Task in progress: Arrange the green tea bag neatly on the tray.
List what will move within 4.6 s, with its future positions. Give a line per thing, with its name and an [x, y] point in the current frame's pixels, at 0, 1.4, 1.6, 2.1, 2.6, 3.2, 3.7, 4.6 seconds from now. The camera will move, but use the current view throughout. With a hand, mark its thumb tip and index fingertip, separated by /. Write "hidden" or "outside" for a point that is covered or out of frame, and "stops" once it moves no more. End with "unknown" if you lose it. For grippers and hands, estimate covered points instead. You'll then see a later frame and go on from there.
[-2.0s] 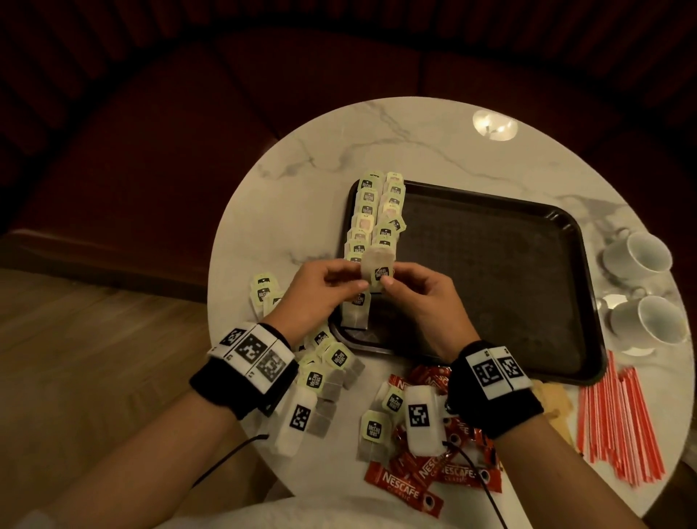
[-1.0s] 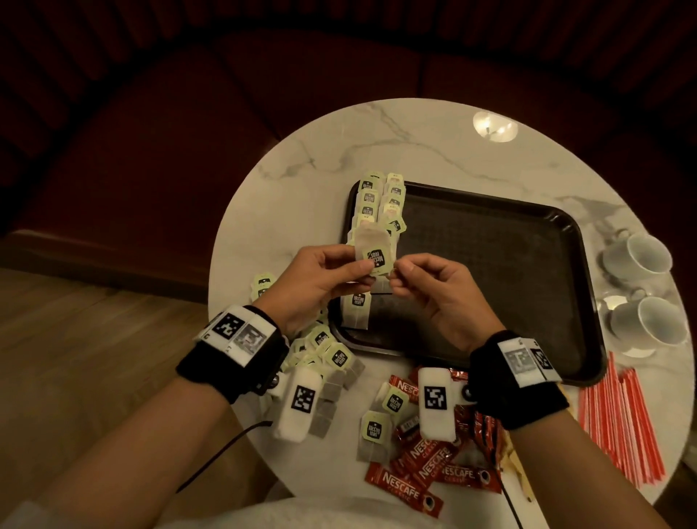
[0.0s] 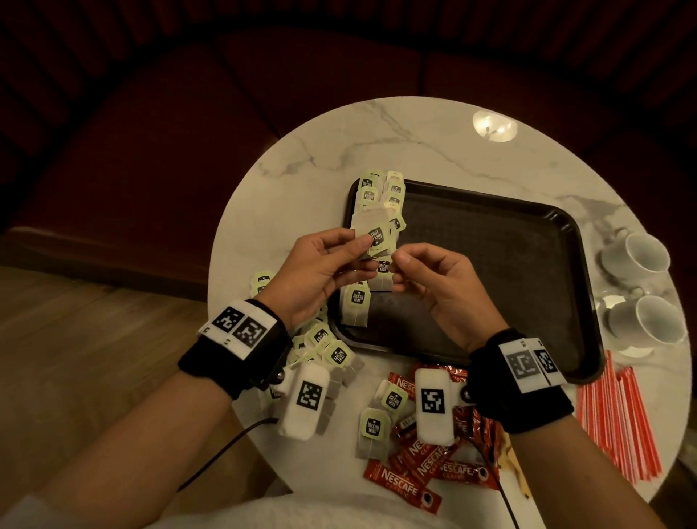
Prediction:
green tea bag: [372, 232] [392, 249] [392, 251] [390, 264] [393, 247] [384, 251] [395, 278] [381, 283]
left hand: [365, 241]/[373, 239] [373, 248]/[388, 237] [374, 248]/[387, 236] [375, 259]/[393, 249] [378, 247]/[390, 235] [379, 234]/[383, 226] [335, 267]/[331, 240] [334, 284]/[334, 260]
right hand: [404, 260]/[392, 256] [409, 236]/[399, 235] [411, 237]/[403, 235] [407, 247]/[397, 242] [407, 237]/[391, 237] [385, 274]/[382, 258] [399, 294]/[394, 289] [390, 291]/[392, 278]

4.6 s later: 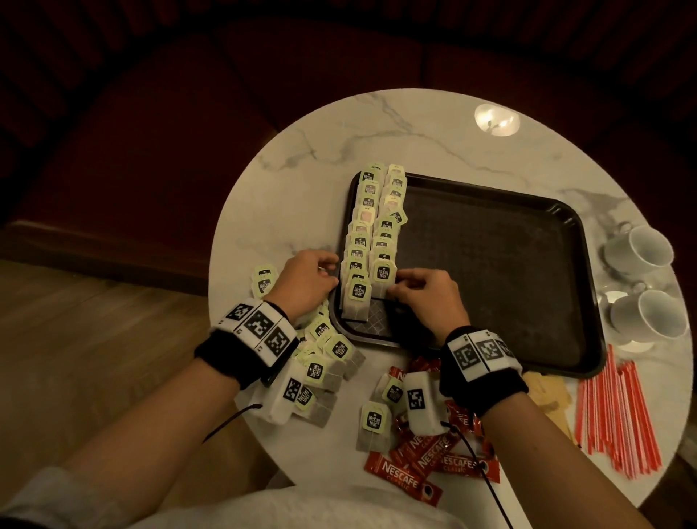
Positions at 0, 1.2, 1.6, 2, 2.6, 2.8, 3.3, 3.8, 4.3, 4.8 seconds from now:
bunch of green tea bags: [322, 369] [322, 369] [322, 369] [322, 369] [315, 372] [321, 370] [325, 370] [326, 374] [326, 376] [339, 370]
left hand: [335, 278]/[335, 253] [330, 285]/[338, 263] [312, 270]/[321, 249] [297, 318]/[289, 308] [311, 400]/[301, 350] [312, 396]/[302, 349] [316, 395]/[301, 360] [310, 391]/[306, 358] [310, 377]/[313, 371] [331, 363]/[333, 360]
right hand: [391, 284]/[393, 272] [400, 210]/[396, 205] [407, 208]/[402, 202] [340, 351]/[327, 333] [337, 383]/[328, 348] [375, 398]/[378, 364] [372, 425]/[375, 374] [350, 409]/[338, 389] [328, 402]/[325, 335] [333, 392]/[331, 361]

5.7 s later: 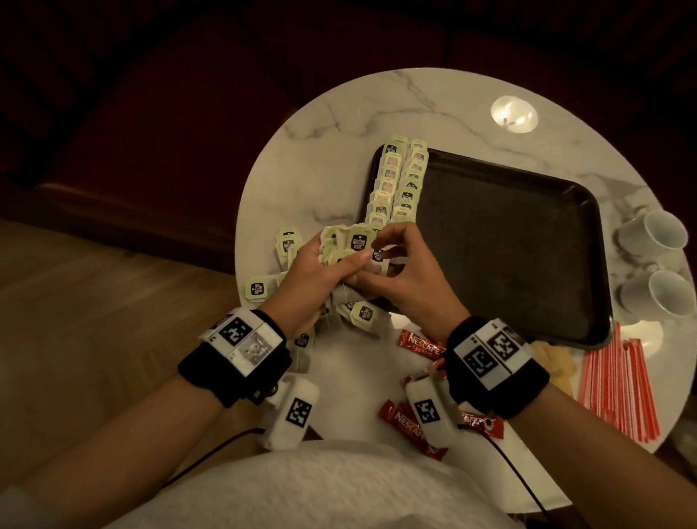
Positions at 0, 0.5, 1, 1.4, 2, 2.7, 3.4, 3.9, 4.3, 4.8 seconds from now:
bunch of green tea bags: [348, 245] [349, 223] [353, 223] [336, 215] [328, 215] [346, 214] [334, 236] [338, 236] [348, 235] [343, 229]
green tea bag: hidden hidden [363, 248] [365, 248] [401, 229] [392, 232] [407, 257] [403, 259] [403, 259] hidden
left hand: [366, 253]/[363, 233] [381, 236]/[367, 209] [373, 220]/[376, 215] [358, 207]/[364, 204] [350, 210]/[354, 202] [381, 216]/[375, 210] [351, 218]/[356, 229] [349, 213]/[359, 230] [369, 214]/[375, 227] [361, 208]/[380, 222]
right hand: [348, 274]/[374, 242] [349, 274]/[361, 264] [342, 278]/[360, 265] [358, 267]/[361, 261] [389, 249]/[390, 247] [391, 256]/[398, 239] [409, 269]/[411, 265] [416, 265]/[420, 256] [393, 242]/[387, 246] [377, 255]/[379, 249]

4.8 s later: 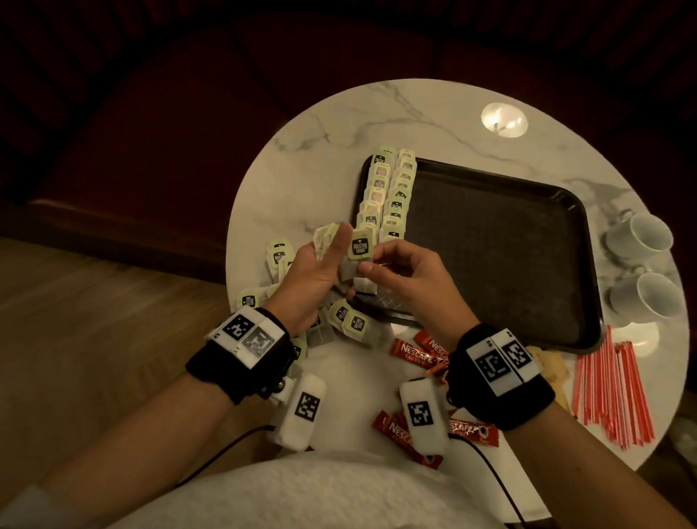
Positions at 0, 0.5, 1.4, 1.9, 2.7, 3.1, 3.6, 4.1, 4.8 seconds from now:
bunch of green tea bags: [330, 242] [325, 231] [331, 231] [338, 232] [326, 225] [331, 225] [341, 228] [337, 226] [342, 229]
green tea bag: [359, 250] [372, 244] [378, 246] [383, 250] [370, 242] [379, 238] [379, 241] [380, 238] [390, 246]
left hand: [347, 221]/[367, 233] [361, 232]/[356, 228] [362, 233]/[365, 228] [373, 241]/[376, 227] [361, 224]/[357, 223] [359, 218]/[361, 226] [379, 242]/[376, 225] [371, 235]/[365, 229] [380, 250]/[375, 233]
right hand: [365, 266]/[367, 260] [380, 258]/[374, 244] [396, 244]/[380, 231] [396, 240]/[383, 233] [402, 236]/[389, 237] [380, 258]/[373, 250] [381, 263]/[375, 253] [403, 245]/[384, 246] [400, 259]/[390, 246]

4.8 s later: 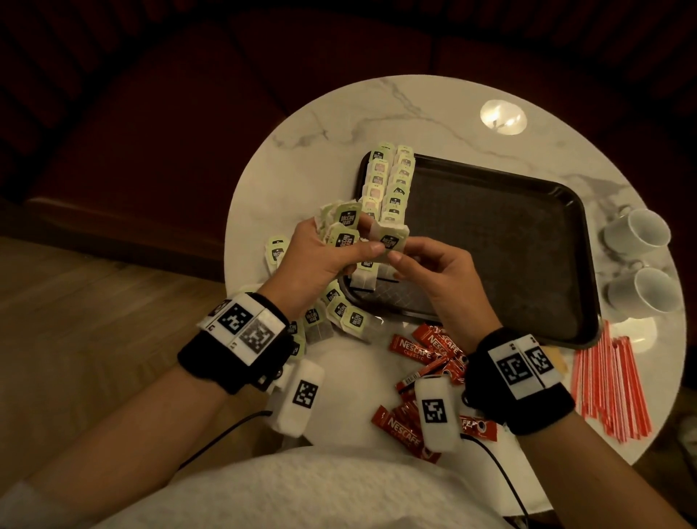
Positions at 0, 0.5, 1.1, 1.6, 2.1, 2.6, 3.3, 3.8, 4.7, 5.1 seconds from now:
bunch of green tea bags: [340, 225] [315, 233] [321, 238] [332, 246] [332, 234] [321, 225] [325, 219] [314, 228] [321, 256] [338, 252]
green tea bag: [388, 241] [393, 273] [391, 274] [389, 280] [389, 280] [389, 280] [389, 280] [389, 280] hidden hidden
green tea bag: hidden hidden hidden [339, 263] [348, 256] [360, 243] [374, 232] [395, 253] [389, 288] [389, 288]
left hand: [378, 246]/[373, 229] [345, 228]/[348, 233] [347, 227]/[351, 239] [342, 211]/[364, 242] [349, 202]/[371, 222] [341, 201]/[365, 225] [366, 221]/[363, 219] [342, 214]/[351, 226] [326, 215]/[352, 243] [330, 206]/[365, 244]
right hand: [398, 255]/[388, 241] [398, 277]/[396, 272] [395, 278]/[405, 269] [375, 242]/[368, 245] [356, 257]/[357, 253] [377, 255]/[378, 254] [388, 253]/[386, 245] [404, 275]/[403, 268] [411, 271]/[404, 282] [363, 253]/[358, 250]

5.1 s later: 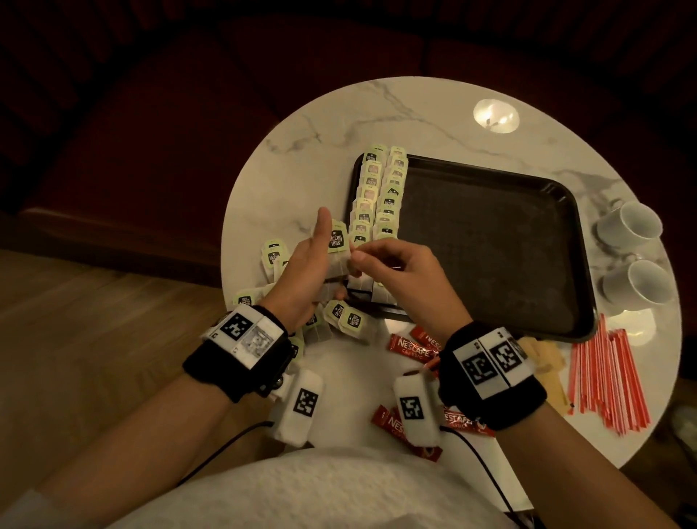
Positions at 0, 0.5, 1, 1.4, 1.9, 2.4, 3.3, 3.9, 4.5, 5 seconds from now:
bunch of green tea bags: [333, 253] [336, 262] [305, 227] [308, 229] [290, 230] [289, 236] [326, 247] [318, 245] [332, 210] [335, 223]
green tea bag: [337, 245] [345, 244] [363, 240] [366, 235] [371, 255] [362, 275] stops
green tea bag: hidden hidden hidden hidden hidden hidden [324, 272] [343, 239] [424, 159] [419, 165]
left hand: [324, 208]/[359, 245] [329, 203]/[365, 228] [329, 203]/[338, 230] [352, 233]/[348, 227] [323, 223]/[330, 226] [321, 229]/[326, 233] [298, 205]/[360, 238] [321, 201]/[355, 225] [355, 207]/[358, 208] [351, 204]/[360, 211]
right hand: [357, 253]/[353, 251] [352, 258]/[356, 255] [371, 251]/[373, 249] [377, 251]/[382, 234] [380, 263]/[383, 259] [367, 286]/[376, 284] [342, 253]/[352, 234] [363, 228]/[362, 228] [431, 149]/[431, 148] [427, 156]/[427, 152]

